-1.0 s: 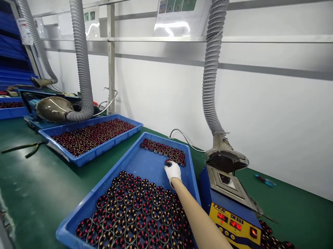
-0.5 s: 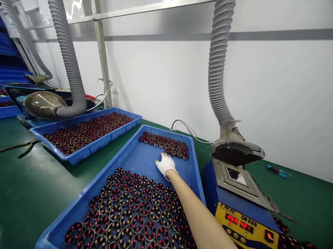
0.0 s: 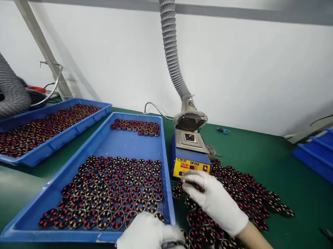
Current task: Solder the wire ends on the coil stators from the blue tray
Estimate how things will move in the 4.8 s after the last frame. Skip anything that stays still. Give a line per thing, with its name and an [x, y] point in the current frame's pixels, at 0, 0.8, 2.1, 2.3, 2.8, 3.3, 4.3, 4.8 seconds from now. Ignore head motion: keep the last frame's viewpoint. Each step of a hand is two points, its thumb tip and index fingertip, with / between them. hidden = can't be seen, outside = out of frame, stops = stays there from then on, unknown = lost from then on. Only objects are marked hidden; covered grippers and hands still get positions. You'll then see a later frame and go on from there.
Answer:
copper-wound stator with silver rim: hidden [245, 171] [227, 170] [232, 172] [228, 173] [218, 167] [230, 171] [228, 173]
left hand: [177, 248]/[180, 248] [220, 172]/[251, 149] [231, 171]/[239, 160] [256, 182]/[256, 160] [250, 187]/[264, 161] [203, 166]/[218, 155] [233, 185]/[241, 160] [233, 190]/[241, 160]
right hand: [180, 184]/[177, 181] [268, 171]/[236, 155] [237, 168]/[223, 152] [232, 169]/[219, 158] [231, 169]/[218, 156] [229, 169]/[212, 153] [244, 165]/[234, 162] [234, 169]/[216, 161]

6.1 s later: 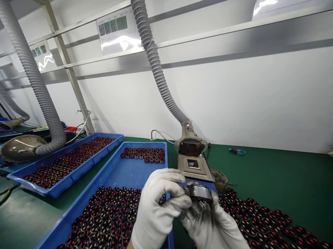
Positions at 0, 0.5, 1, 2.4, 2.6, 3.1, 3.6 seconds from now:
copper-wound stator with silver rim: [200, 193] [198, 193] [190, 202] [199, 210] [198, 212] [201, 211] [195, 206]
left hand: [186, 191]/[181, 197] [200, 204]/[195, 185] [170, 188]/[175, 183] [177, 215]/[190, 198] [186, 207]/[197, 210] [181, 207]/[196, 203] [195, 194]/[197, 183]
right hand: [213, 195]/[200, 185] [208, 192]/[196, 188] [200, 201]/[186, 191] [211, 211]/[193, 192] [211, 214]/[194, 192] [210, 213]/[196, 191] [189, 212]/[198, 208]

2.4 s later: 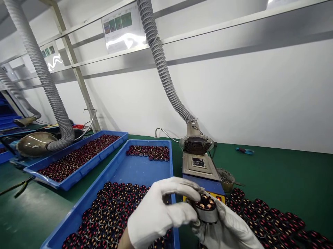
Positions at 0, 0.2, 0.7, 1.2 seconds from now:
left hand: [184, 211]/[198, 196] [193, 205]/[205, 208] [188, 204]/[204, 200] [203, 192]/[204, 181]
right hand: [219, 209]/[200, 190] [220, 213]/[201, 190] [218, 211]/[203, 189] [196, 209]/[206, 206]

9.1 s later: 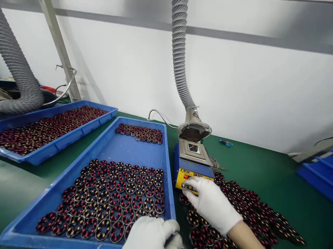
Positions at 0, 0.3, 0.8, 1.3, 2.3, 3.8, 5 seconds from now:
red-wound stator with dark rim: hidden [184, 202] [262, 185] [254, 196] [246, 186] [225, 185] [235, 183]
left hand: [170, 237]/[174, 234] [170, 230]/[175, 235] [252, 190]/[267, 174] [259, 195]/[255, 182] [263, 200]/[242, 179] [232, 188]/[241, 178] [209, 187]/[226, 166]
right hand: [187, 189]/[182, 187] [185, 208]/[181, 204] [282, 179]/[240, 162] [262, 191]/[254, 194] [244, 183]/[220, 163] [236, 180]/[220, 171] [251, 182]/[237, 173]

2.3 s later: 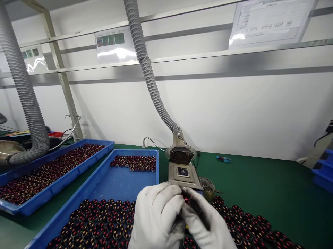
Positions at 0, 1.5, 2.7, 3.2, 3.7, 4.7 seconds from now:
red-wound stator with dark rim: [186, 204] [174, 206] [181, 203] [176, 210] [178, 210] [180, 208]
left hand: [187, 215]/[181, 199] [180, 208]/[184, 198] [165, 211]/[173, 188] [160, 195]/[164, 194] [164, 212]/[173, 205] [164, 213]/[177, 212]
right hand: [181, 202]/[177, 186] [183, 201]/[174, 194] [192, 200]/[182, 193] [186, 206]/[178, 198] [187, 206]/[181, 198] [183, 207]/[183, 192]

